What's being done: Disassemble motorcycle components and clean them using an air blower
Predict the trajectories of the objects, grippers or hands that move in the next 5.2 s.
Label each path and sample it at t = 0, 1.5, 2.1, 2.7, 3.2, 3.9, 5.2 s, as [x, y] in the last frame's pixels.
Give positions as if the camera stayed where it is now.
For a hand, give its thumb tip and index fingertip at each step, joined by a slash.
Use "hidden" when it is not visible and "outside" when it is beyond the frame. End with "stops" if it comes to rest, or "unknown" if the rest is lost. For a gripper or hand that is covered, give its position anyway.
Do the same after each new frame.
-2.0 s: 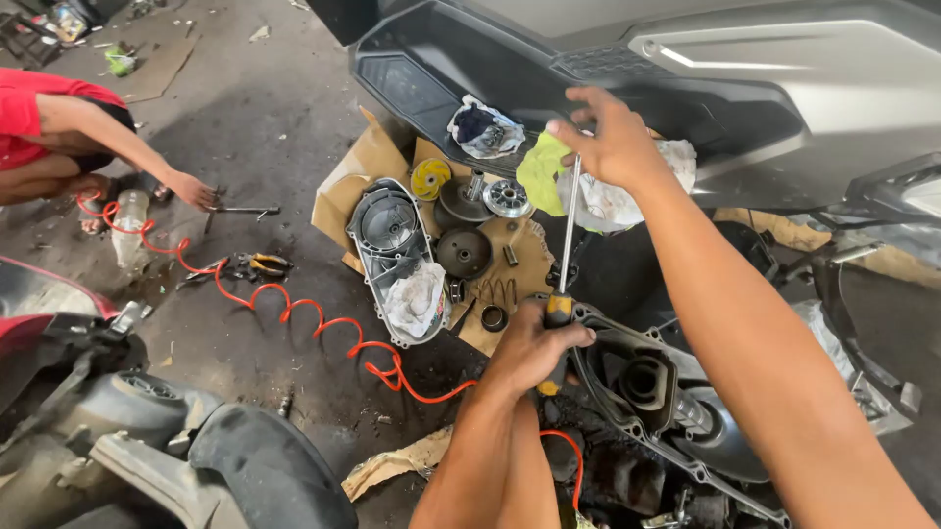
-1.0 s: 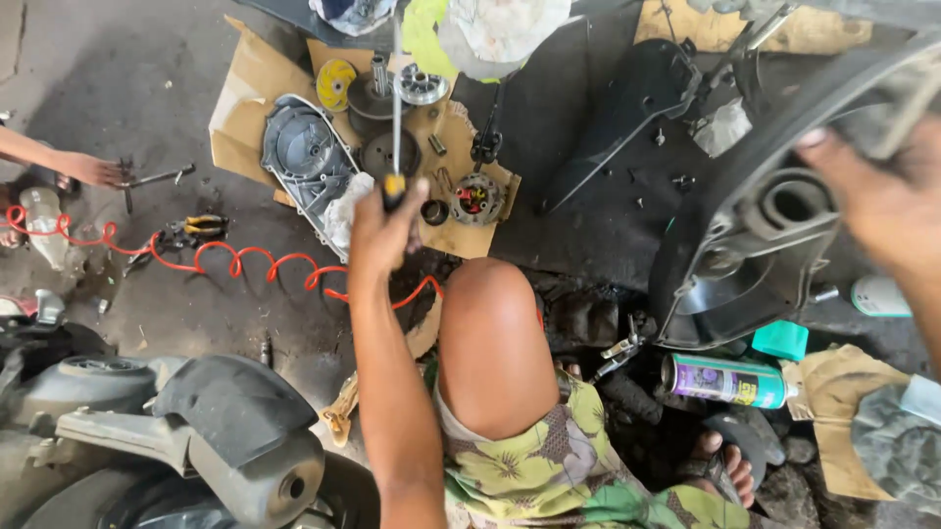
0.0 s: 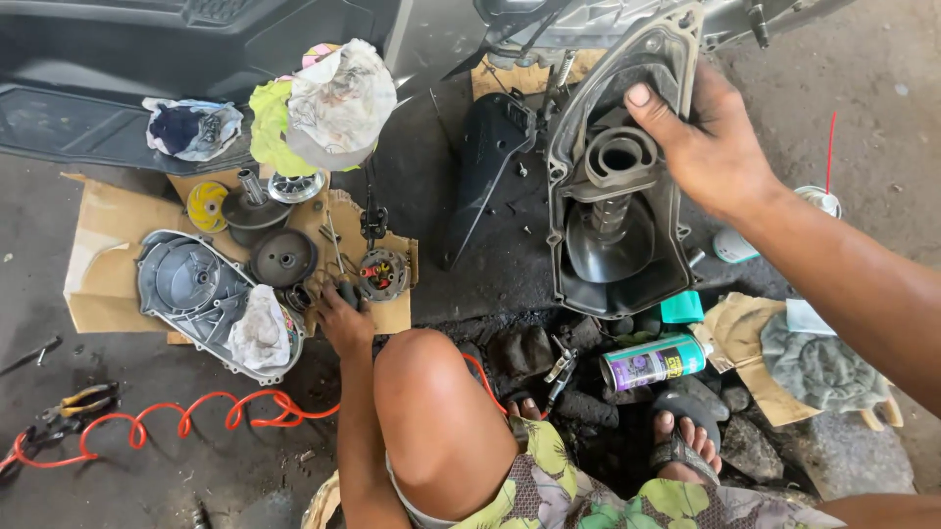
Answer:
black plastic air filter cover: [620, 176] [459, 200] [502, 190] [501, 193] [472, 203] [454, 216] [484, 205]
metal air blow gun on orange hose: [560, 367] [560, 367] [562, 368] [553, 394] [528, 292] [656, 217] [600, 234]
left hand: [364, 302]/[328, 283] [462, 184]/[419, 133] [472, 133]/[453, 109] [470, 130]/[478, 107] [441, 130]/[435, 78] [437, 120]/[459, 88] [482, 97]/[501, 69]
right hand: [635, 91]/[635, 67] [441, 162]/[440, 129] [552, 385]/[565, 398] [538, 398]/[551, 384] [521, 294]/[526, 273] [677, 240]/[620, 187] [586, 256]/[597, 209]

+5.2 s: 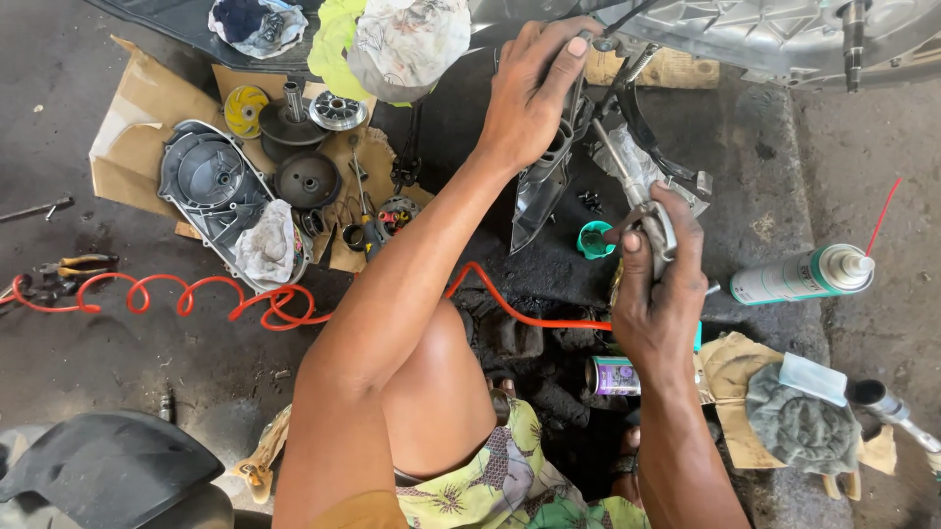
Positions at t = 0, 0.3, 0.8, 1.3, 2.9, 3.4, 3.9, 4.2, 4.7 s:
metal air blow gun on orange hose: [648, 220] [660, 228] [598, 242] [592, 239] [609, 221] [590, 240] [622, 226] [620, 226] [603, 238]
left hand: [576, 52]/[601, 31] [572, 49]/[594, 32] [553, 54]/[566, 33] [560, 50]/[574, 31] [565, 46]/[579, 33] [571, 46]/[585, 13] [563, 59]/[572, 24] [558, 52]/[566, 14] [572, 52]/[590, 42]
right hand: [631, 235]/[656, 193] [638, 238]/[662, 193] [585, 252]/[587, 220] [577, 252]/[584, 217] [596, 239]/[606, 195] [557, 257]/[570, 214] [590, 242]/[603, 204] [593, 242]/[603, 207] [568, 254]/[574, 220]

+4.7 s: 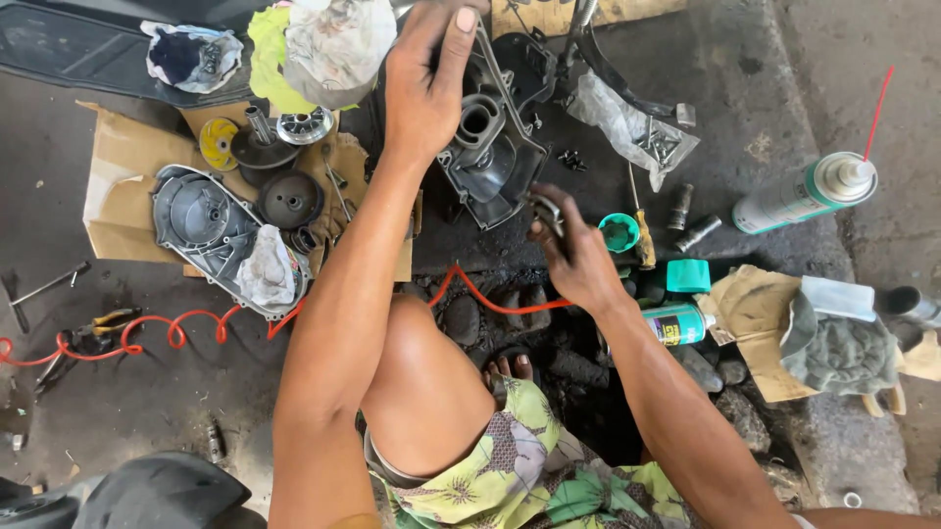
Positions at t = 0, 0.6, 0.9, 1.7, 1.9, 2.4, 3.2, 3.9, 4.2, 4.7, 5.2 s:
black plastic air filter cover: [485, 132] [494, 131] [500, 135] [511, 133] [517, 134] [522, 136] [504, 158] [498, 178] [498, 185] [498, 175] [489, 138]
metal air blow gun on orange hose: [547, 212] [543, 219] [532, 234] [545, 230] [547, 234] [550, 227] [563, 194] [554, 181] [542, 185] [544, 185] [573, 198]
left hand: [466, 24]/[490, 6] [463, 34]/[489, 18] [472, 33]/[496, 16] [504, 37]/[521, 18] [512, 39]/[530, 21] [525, 43]/[541, 20] [526, 33]/outside [543, 39]/[549, 11] [536, 35]/[541, 9] [518, 32]/[522, 3] [481, 16]/outside
right hand: [536, 228]/[536, 191] [530, 232]/[531, 195] [524, 248]/[521, 213] [538, 243]/[531, 211] [537, 246]/[531, 218] [546, 237]/[544, 206] [562, 209]/[562, 173] [560, 205]/[555, 160] [551, 215]/[542, 165] [551, 203]/[546, 162] [567, 207]/[576, 175]

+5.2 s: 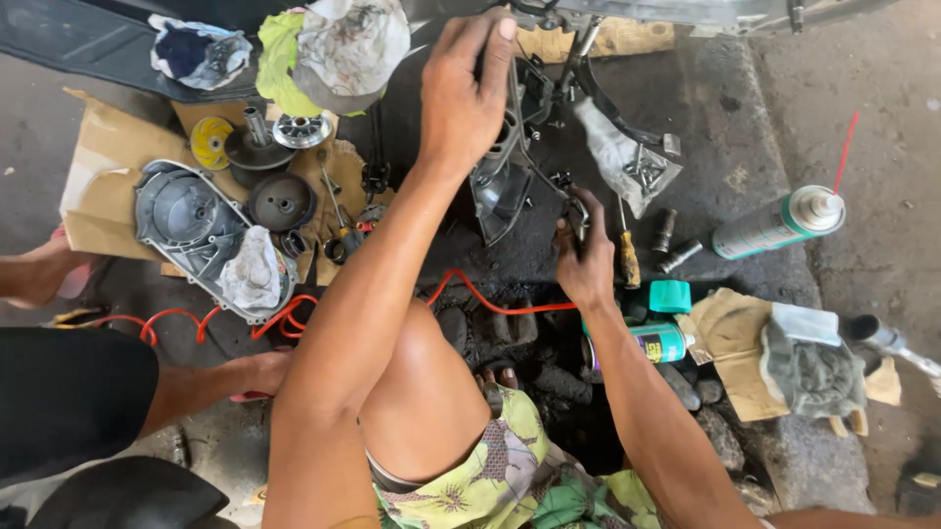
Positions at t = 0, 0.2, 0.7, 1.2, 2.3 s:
black plastic air filter cover: [503, 150] [507, 145] [514, 151] [498, 149] [462, 131]
metal air blow gun on orange hose: [575, 213] [580, 213] [543, 282] [510, 331] [529, 333]
left hand: [507, 36]/[509, 11] [512, 38]/[524, 18] [525, 56]/[536, 35] [452, 29]/[462, 14] [401, 12]/outside
right hand: [567, 222]/[576, 192] [561, 223]/[571, 193] [533, 297]/[535, 281] [498, 345]/[496, 346] [540, 300]/[546, 289]

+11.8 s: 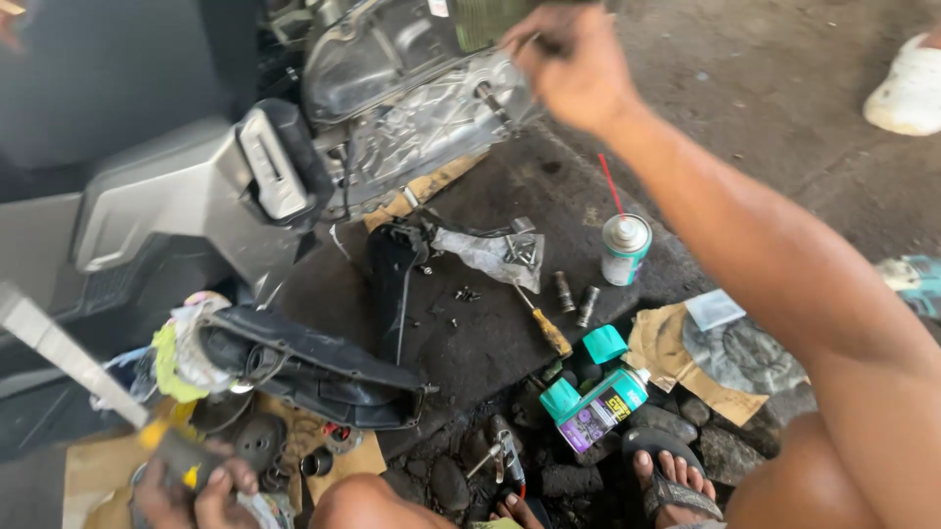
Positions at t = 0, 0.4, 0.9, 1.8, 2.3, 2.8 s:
screwdriver with yellow and grey handle: [153, 432] [348, 246] [376, 297] [331, 394] [368, 329] [374, 329]
metal air blow gun on orange hose: [503, 448] [503, 448] [503, 448] [485, 332] [402, 143] [540, 9]
left hand: [224, 466]/[200, 447] [372, 309]/[365, 277] [396, 354]/[389, 341] [369, 413]/[374, 426] [393, 355]/[398, 346] [400, 356]/[404, 344]
right hand: [518, 56]/[504, 56] [353, 197]/[333, 163] [513, 468]/[517, 432] [480, 331]/[477, 328] [378, 159]/[387, 115] [518, 40]/[514, 29]

